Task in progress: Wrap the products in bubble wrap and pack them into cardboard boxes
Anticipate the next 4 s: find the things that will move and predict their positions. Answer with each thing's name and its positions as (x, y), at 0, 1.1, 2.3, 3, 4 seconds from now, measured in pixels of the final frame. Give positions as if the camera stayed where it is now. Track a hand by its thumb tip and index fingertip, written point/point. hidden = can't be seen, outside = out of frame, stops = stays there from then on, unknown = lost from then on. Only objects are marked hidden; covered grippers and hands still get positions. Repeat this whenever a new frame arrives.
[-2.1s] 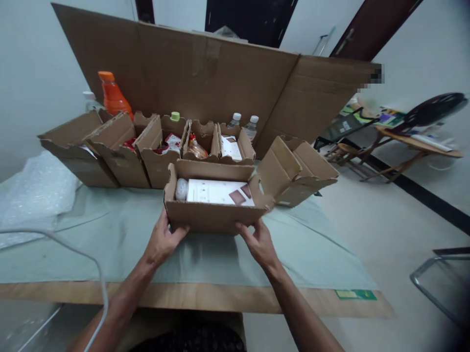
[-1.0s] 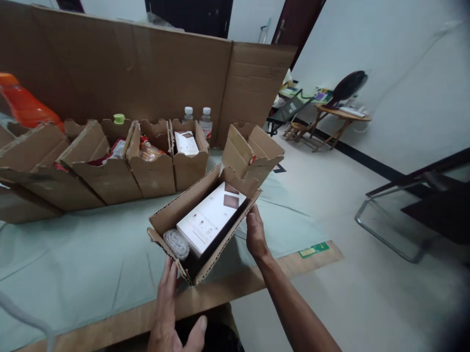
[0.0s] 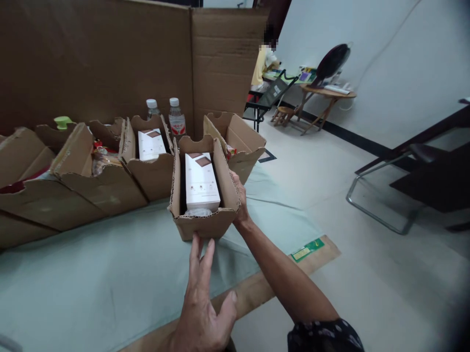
cardboard box with white carton: (203, 191) (196, 145) stops
cardboard box with white carton: (151, 156) (151, 156) (146, 153) (207, 264) (122, 209)
left hand: (225, 289)/(212, 242) (189, 269)/(195, 244) (109, 318)/(120, 297) (143, 307)/(141, 267) (93, 272)/(64, 251)
right hand: (232, 174)/(217, 164) (225, 204)/(219, 202) (157, 165)/(153, 156) (250, 317)/(250, 267) (175, 247)/(173, 222)

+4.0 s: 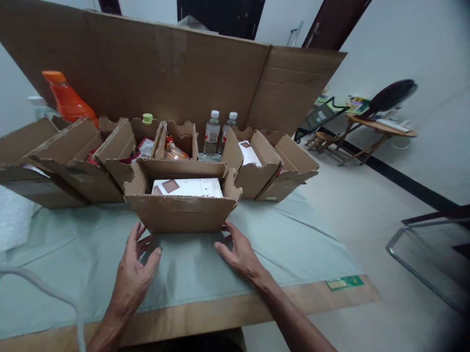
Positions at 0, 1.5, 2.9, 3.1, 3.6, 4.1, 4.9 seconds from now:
narrow bubble wrap sheet: hidden hidden outside outside outside (78, 306) (95, 297)
left hand: (158, 243)/(138, 220) (156, 237)/(138, 215) (60, 286)/(70, 269) (63, 284)/(72, 269) (20, 290)/(39, 265) (43, 281)/(51, 268) (63, 331)/(79, 281)
right hand: (219, 243)/(219, 221) (221, 238)/(220, 218) (40, 242)/(35, 245) (11, 265)/(11, 268) outside (135, 304)/(143, 305) (134, 314)/(136, 319)

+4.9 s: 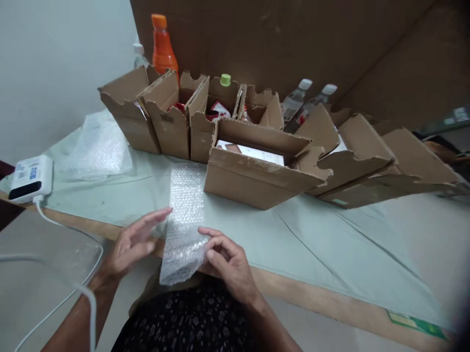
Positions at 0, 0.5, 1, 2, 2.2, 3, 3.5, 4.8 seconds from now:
narrow bubble wrap sheet: (184, 225) (183, 201) (186, 199) (185, 198) (183, 201) (184, 207) (184, 203) (242, 274)
left hand: (157, 238)/(163, 209) (169, 219)/(168, 209) (173, 217)/(166, 197) (173, 225)/(176, 209) (171, 233)/(179, 219) (172, 231)/(178, 217) (172, 215)/(175, 203) unknown
right hand: (206, 250)/(205, 254) (201, 220)/(207, 202) (203, 223)/(204, 204) (197, 230)/(188, 227) (197, 226)/(187, 224) (196, 226)/(188, 219) (192, 222)/(186, 214) (259, 278)/(246, 253)

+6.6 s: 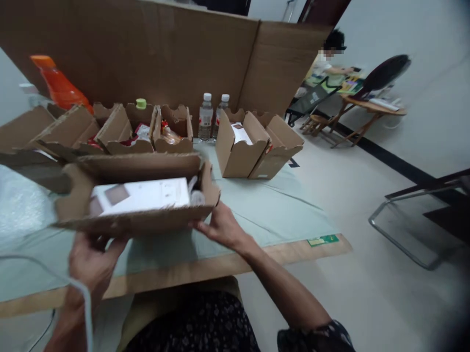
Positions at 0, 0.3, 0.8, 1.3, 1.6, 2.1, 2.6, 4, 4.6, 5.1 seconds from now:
cardboard box with white carton: (140, 198) (188, 216) (168, 220) (198, 202) (217, 216) (221, 203) (231, 189) (223, 158) (219, 145) (210, 133)
narrow bubble wrap sheet: (196, 194) (233, 220) (218, 215) (238, 208) (253, 223) (242, 225) (243, 217) hidden hidden hidden
left hand: (137, 232)/(116, 214) (160, 239)/(150, 222) (144, 255)/(135, 237) (171, 237)/(162, 223) (181, 238)/(176, 227) (185, 223)/(170, 205) (222, 243)/(207, 205) (203, 191)/(201, 177) (208, 178)/(196, 161) (184, 222)/(187, 211)
right hand: (197, 229)/(199, 205) (224, 242)/(223, 223) (220, 246)/(224, 215) (228, 235)/(226, 221) (240, 249)/(237, 238) (257, 233)/(261, 212) (251, 227)/(251, 227) (233, 191)/(233, 184) (221, 188)/(218, 175) (210, 178)/(204, 164)

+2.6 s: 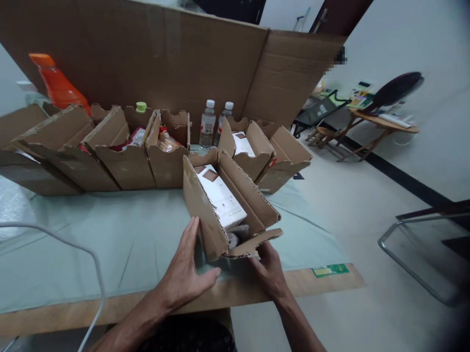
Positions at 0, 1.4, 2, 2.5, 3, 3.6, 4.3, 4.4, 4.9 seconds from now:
cardboard box with white carton: (224, 205) (218, 167) (216, 152) (203, 140) stops
cardboard box with red snack bag: (168, 149) (168, 149) (168, 149) (168, 149) (168, 179) (207, 268) (187, 183) (186, 181) (180, 180)
left hand: (211, 264)/(197, 218) (196, 202)/(196, 185) (203, 187)/(192, 167) (171, 236)/(176, 222) (116, 268)/(121, 250) (140, 304)/(140, 265) (160, 220)/(152, 201) (160, 221)/(150, 199) (159, 219)/(147, 197)
right hand: (245, 248)/(246, 247) (229, 203)/(229, 195) (216, 198)/(214, 184) (204, 188)/(198, 171) (190, 197)/(184, 197) (257, 315)/(252, 273) (219, 218)/(219, 203) (216, 220)/(218, 201) (213, 221)/(216, 199)

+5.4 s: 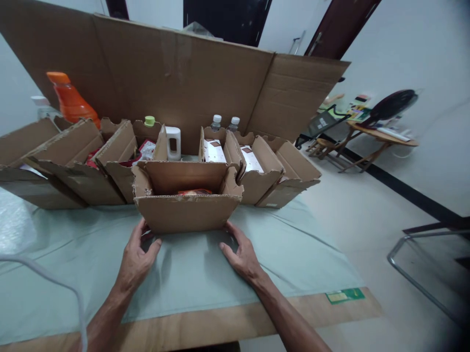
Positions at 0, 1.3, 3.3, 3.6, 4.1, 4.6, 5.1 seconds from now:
wide bubble wrap sheet: hidden hidden (82, 290) (151, 302) (177, 295) (182, 290) (192, 298)
left hand: (159, 236)/(150, 215) (157, 234)/(145, 213) (39, 321)/(66, 302) (78, 316)/(93, 279) outside/(152, 322) outside/(109, 309) (156, 299)/(155, 271)
right hand: (222, 244)/(222, 221) (257, 178)/(245, 172) (128, 269)/(131, 268) (205, 291)/(201, 293) outside/(205, 309) (232, 318)/(222, 314) (227, 306)/(227, 311)

